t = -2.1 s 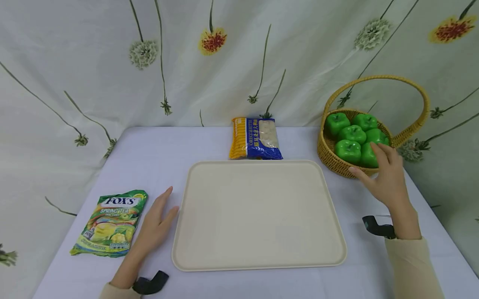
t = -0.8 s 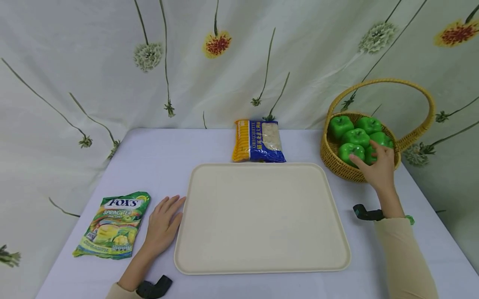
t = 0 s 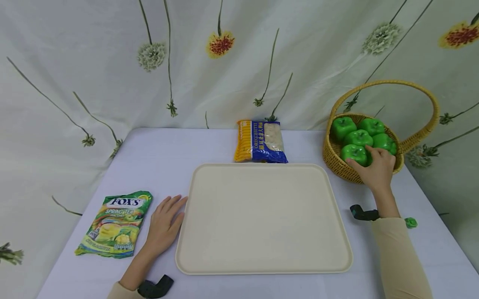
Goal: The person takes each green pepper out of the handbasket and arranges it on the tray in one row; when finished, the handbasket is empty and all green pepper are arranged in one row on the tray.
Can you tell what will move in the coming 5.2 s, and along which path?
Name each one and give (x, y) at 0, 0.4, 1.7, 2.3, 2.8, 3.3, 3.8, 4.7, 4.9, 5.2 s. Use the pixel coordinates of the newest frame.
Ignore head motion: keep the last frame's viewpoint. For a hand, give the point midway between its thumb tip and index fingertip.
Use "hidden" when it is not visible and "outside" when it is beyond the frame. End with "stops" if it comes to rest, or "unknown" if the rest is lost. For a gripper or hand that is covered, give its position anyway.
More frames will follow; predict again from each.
green bell pepper: (354, 155) (354, 155) (311, 155) (233, 174) (204, 182) (199, 184) (198, 185) stops
right hand: (348, 151) (348, 152) (306, 152) (225, 171) (194, 178) (190, 182) (190, 184) (216, 177) (241, 173) (301, 165)

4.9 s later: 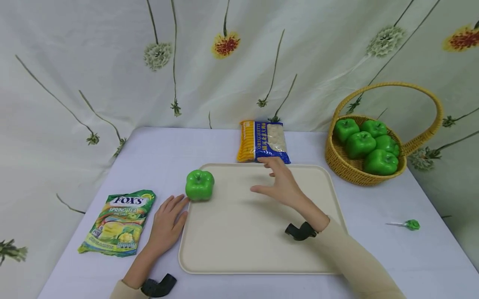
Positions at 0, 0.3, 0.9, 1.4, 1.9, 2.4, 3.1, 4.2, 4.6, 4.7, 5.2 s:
green bell pepper: (380, 163) (380, 163) (380, 163) (380, 163) (381, 162) (381, 163) (386, 157) (311, 158) (264, 165) (257, 166) (238, 178)
right hand: (245, 173) (305, 165) (385, 148) (382, 152) (378, 156) (377, 158) (382, 152) (304, 154) (256, 161) (248, 163) (227, 176)

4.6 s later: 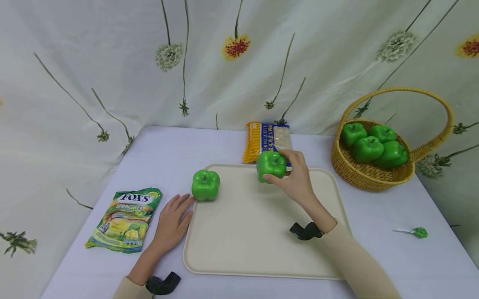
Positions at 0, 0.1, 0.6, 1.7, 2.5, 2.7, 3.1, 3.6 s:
green bell pepper: (271, 166) (264, 168) (244, 179) (234, 187) stops
right hand: (262, 163) (255, 165) (233, 176) (225, 185) stops

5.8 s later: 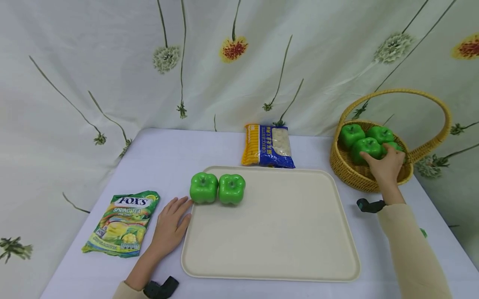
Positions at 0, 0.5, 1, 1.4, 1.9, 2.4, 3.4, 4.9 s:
green bell pepper: (366, 150) (366, 150) (366, 151) (367, 152) (376, 149) (368, 153) (273, 184) (258, 190)
right hand: (364, 147) (365, 148) (364, 148) (365, 149) (377, 144) (368, 151) (271, 181) (255, 187)

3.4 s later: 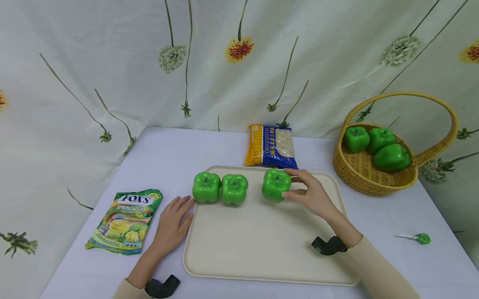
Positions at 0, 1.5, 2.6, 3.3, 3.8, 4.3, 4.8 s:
green bell pepper: (276, 184) (261, 191) stops
right hand: (273, 182) (258, 187) (285, 177) (388, 146) (396, 144) (391, 150) (390, 152)

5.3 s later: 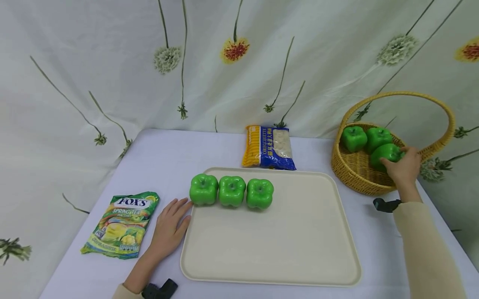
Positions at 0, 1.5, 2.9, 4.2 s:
green bell pepper: (387, 157) (353, 169) (288, 194) (287, 195)
right hand: (384, 153) (353, 173) (283, 199) (309, 173)

